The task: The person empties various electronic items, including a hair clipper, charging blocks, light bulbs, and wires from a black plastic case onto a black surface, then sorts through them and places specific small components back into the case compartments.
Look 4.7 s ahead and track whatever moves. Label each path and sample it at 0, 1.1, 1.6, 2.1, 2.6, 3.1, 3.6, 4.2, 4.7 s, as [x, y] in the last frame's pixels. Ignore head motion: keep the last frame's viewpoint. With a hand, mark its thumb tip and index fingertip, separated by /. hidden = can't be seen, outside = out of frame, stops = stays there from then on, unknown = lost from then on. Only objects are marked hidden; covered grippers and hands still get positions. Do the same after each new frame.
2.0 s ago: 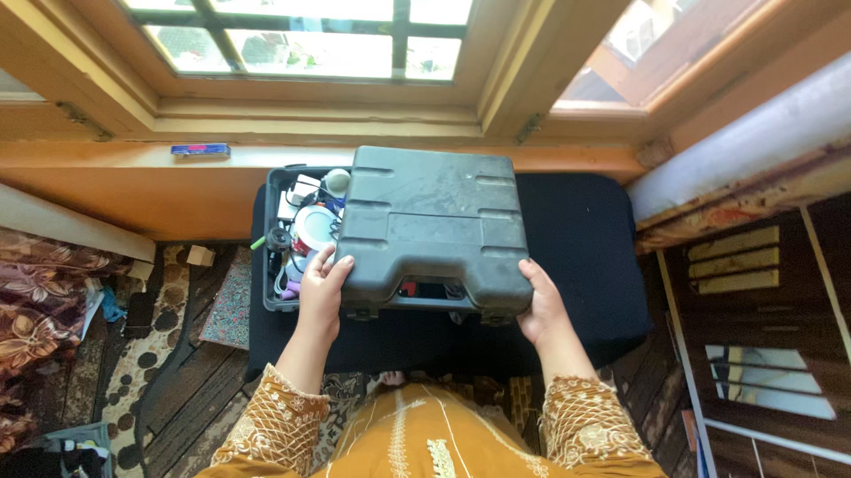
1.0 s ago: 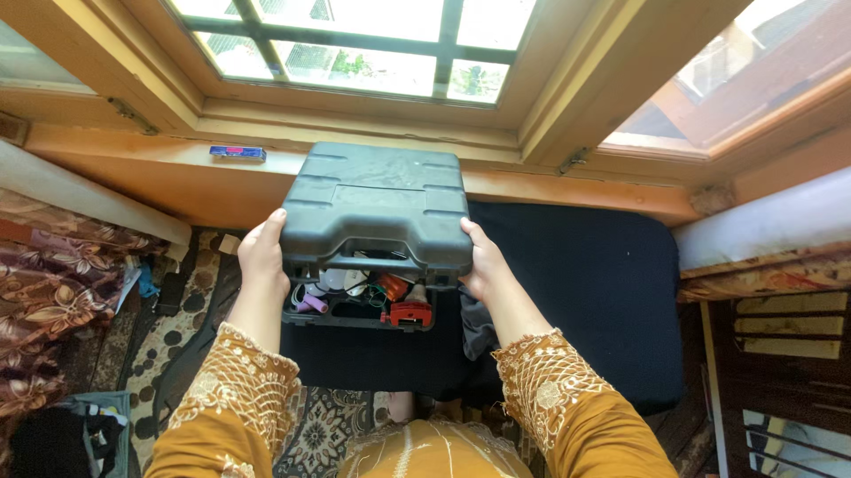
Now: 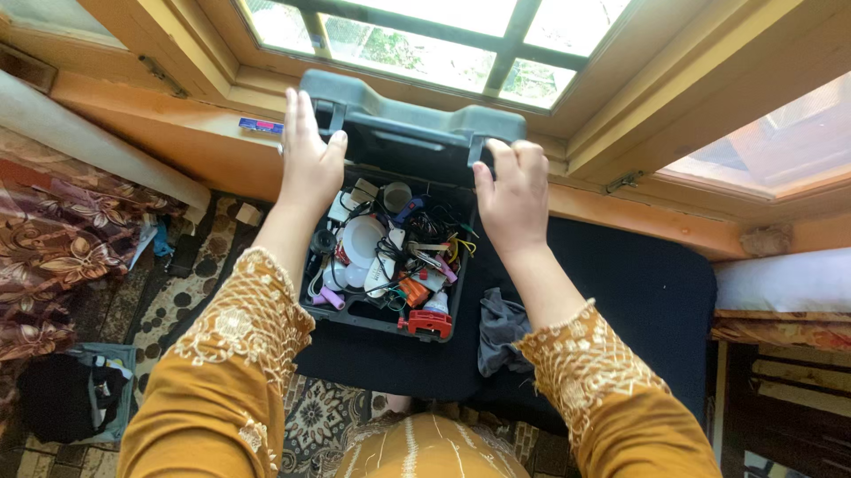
black plastic case lid: [410, 135] [429, 112] [417, 122] stops
left hand: [340, 134]/[299, 91] [387, 96]/[368, 30] [391, 199]/[362, 145] [373, 284]/[338, 239] [364, 318]/[321, 279] [361, 323]/[330, 282] [376, 294]/[362, 261] [382, 273]/[370, 244] [371, 271]/[362, 240]
right hand: [475, 168]/[491, 144] [484, 116]/[512, 57] [465, 125]/[506, 69] [403, 279]/[423, 231] [421, 298]/[444, 250] [423, 308]/[444, 262] [388, 276]/[403, 259] [378, 261]/[397, 258] [365, 268]/[384, 255]

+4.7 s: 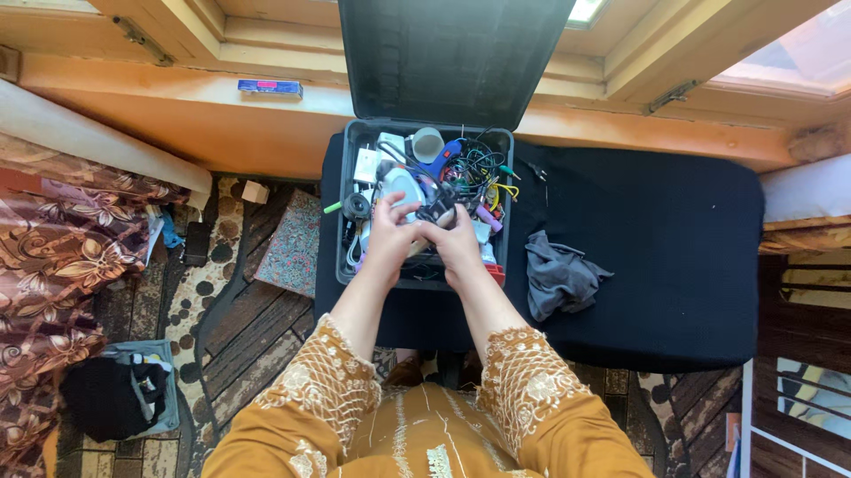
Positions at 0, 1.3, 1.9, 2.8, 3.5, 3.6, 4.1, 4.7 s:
white and black corded hair clipper: [433, 216] [538, 294] [510, 293] [626, 295] [555, 271] [557, 273] [620, 265] [616, 263]
grey cloth: [562, 278] [562, 278] [562, 278] [562, 278] [565, 285] [569, 274] [730, 298] [718, 276]
left hand: [423, 226]/[405, 194] [516, 288]/[525, 289] [489, 293]/[488, 281] [603, 265]/[604, 268] [514, 253]/[569, 251] [517, 253]/[568, 257] [596, 251]/[636, 250] [641, 280]/[599, 263]
right hand: [417, 224]/[433, 207] [712, 237]/[682, 241] outside [628, 317]/[649, 280] [557, 301]/[580, 266] [557, 296]/[570, 275] [635, 324]/[667, 280] [740, 256]/[761, 223]

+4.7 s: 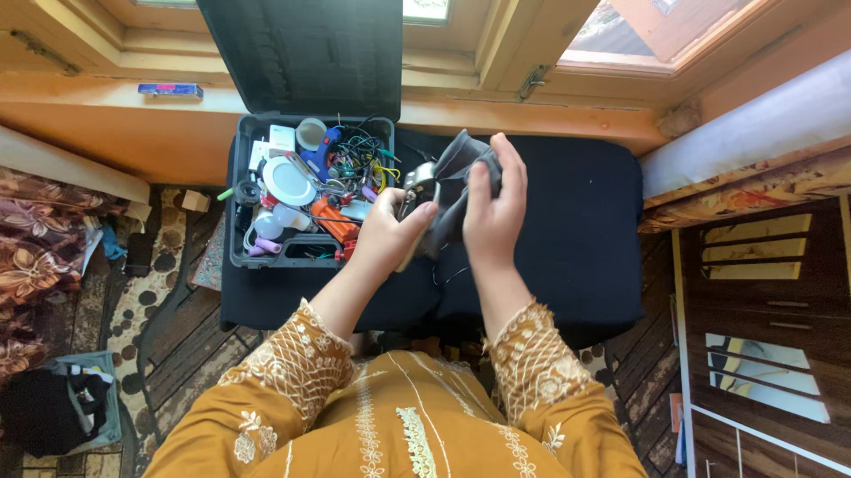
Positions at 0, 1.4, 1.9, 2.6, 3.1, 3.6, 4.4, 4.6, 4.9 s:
white and black corded hair clipper: [418, 199] [434, 223] [427, 227] [406, 199] [583, 129] [642, 196] [470, 291] [512, 257] [561, 218]
grey cloth: [459, 186] [471, 210] [571, 216] stops
left hand: [431, 208]/[413, 204] [449, 250]/[433, 209] [394, 187]/[433, 185] [373, 187]/[403, 158] [412, 280]/[415, 281] [368, 187]/[405, 202] [405, 159]/[439, 184] [404, 199]/[429, 212] [472, 269]/[474, 267]
right hand: [479, 168]/[496, 140] [485, 182]/[487, 174] [467, 216]/[461, 183] [398, 231]/[434, 172] [566, 129]/[641, 83] [648, 188]/[657, 158] [506, 282]/[443, 259] [558, 250]/[489, 226] [614, 210]/[576, 167]

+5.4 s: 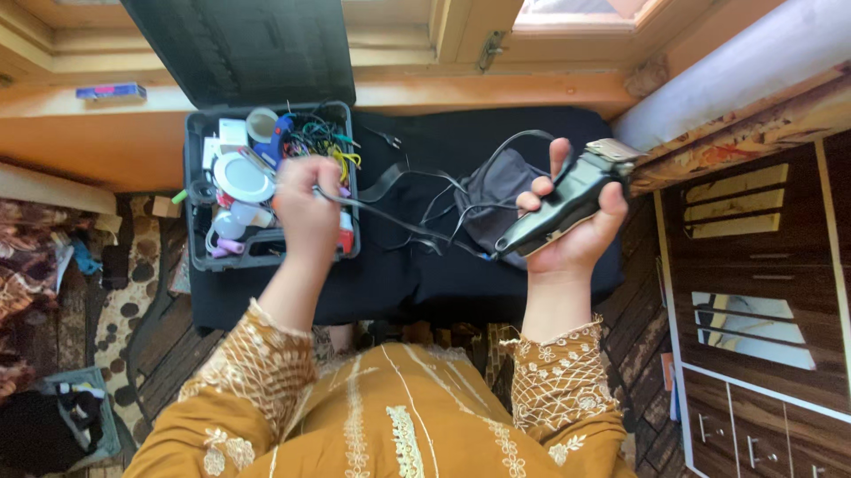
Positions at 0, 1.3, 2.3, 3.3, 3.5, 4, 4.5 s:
white and black corded hair clipper: [565, 199] [525, 253] [571, 210] [521, 231] [535, 214] [532, 161] [531, 186]
left hand: [345, 167]/[341, 167] [390, 114]/[428, 151] [450, 256]/[437, 252] [519, 205]/[527, 181] [514, 206]/[501, 183] [467, 197]/[454, 183] [413, 222]/[400, 207]
right hand: [624, 188]/[599, 149] [572, 234]/[509, 200] [631, 186]/[584, 168] [548, 200]/[515, 199] [552, 191]/[551, 170] [518, 170]/[546, 137] [492, 205]/[525, 176]

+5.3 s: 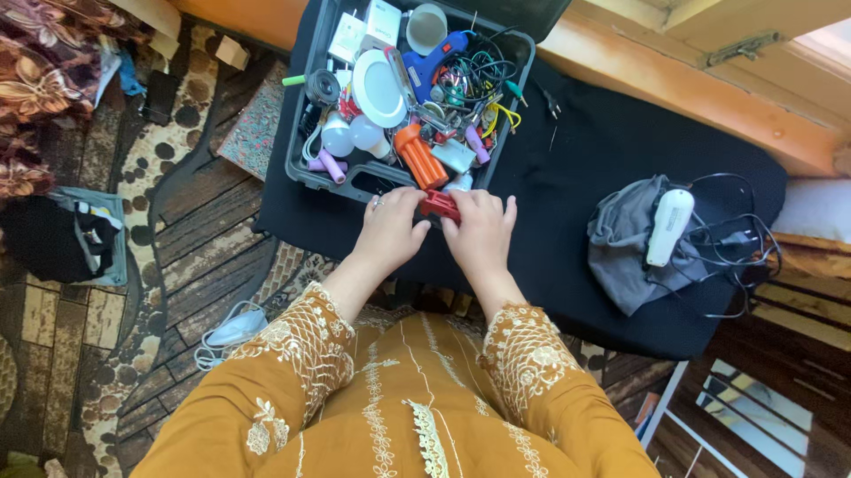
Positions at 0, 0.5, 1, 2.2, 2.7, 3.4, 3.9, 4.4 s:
red pipe cutter: [440, 204] [538, 233] [660, 296] [652, 299] stops
orange plastic battery holder: [419, 157] [419, 157] [419, 157] [419, 157] [436, 182] [577, 248] [666, 257] [665, 266]
left hand: [427, 227]/[422, 197] [512, 232]/[514, 212] [651, 292]/[654, 268] [539, 253]/[540, 212] [435, 207]/[428, 181] [562, 250]/[560, 220] [667, 274]/[655, 236] [585, 249]/[576, 217]
right hand: [446, 220]/[453, 195] [544, 247]/[564, 223] [660, 315]/[683, 307] [556, 235]/[565, 216] [439, 209]/[455, 186] [604, 276]/[603, 263] [668, 303]/[678, 283] [632, 280]/[642, 261]

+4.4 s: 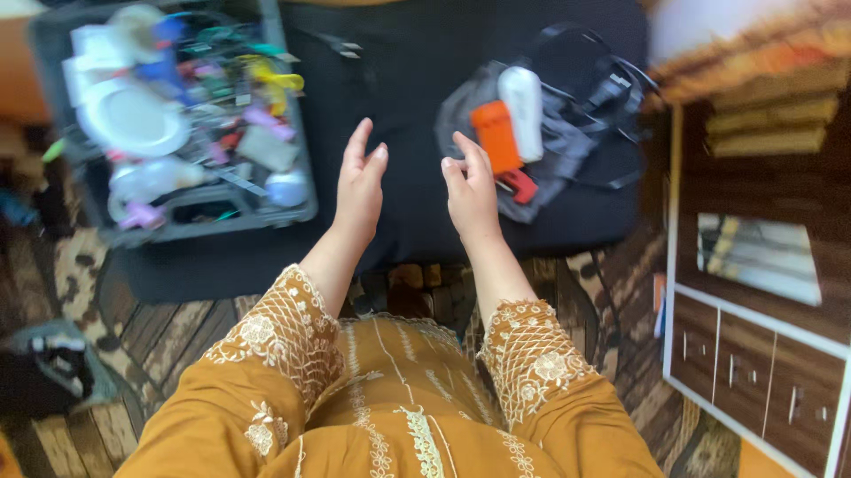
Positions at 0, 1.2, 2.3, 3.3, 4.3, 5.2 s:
small grey rectangular block: [267, 149] [308, 136] [538, 147] hidden hidden hidden
purple cylindrical battery: [270, 123] [292, 129] [527, 125] [535, 135] stops
blue glue gun with tangled wires: [165, 64] [165, 64] [165, 64] [165, 64] [199, 72] [491, 139]
left hand: [383, 151]/[368, 121] [231, 145]/[277, 136] [491, 137]/[513, 149] [142, 151]/[205, 136] [219, 164]/[222, 105] [447, 166]/[435, 143]
right hand: [448, 163]/[456, 138] [263, 145]/[278, 114] [540, 160]/[576, 127] [233, 102]/[220, 30] [267, 202]/[265, 175] [495, 175]/[475, 152]

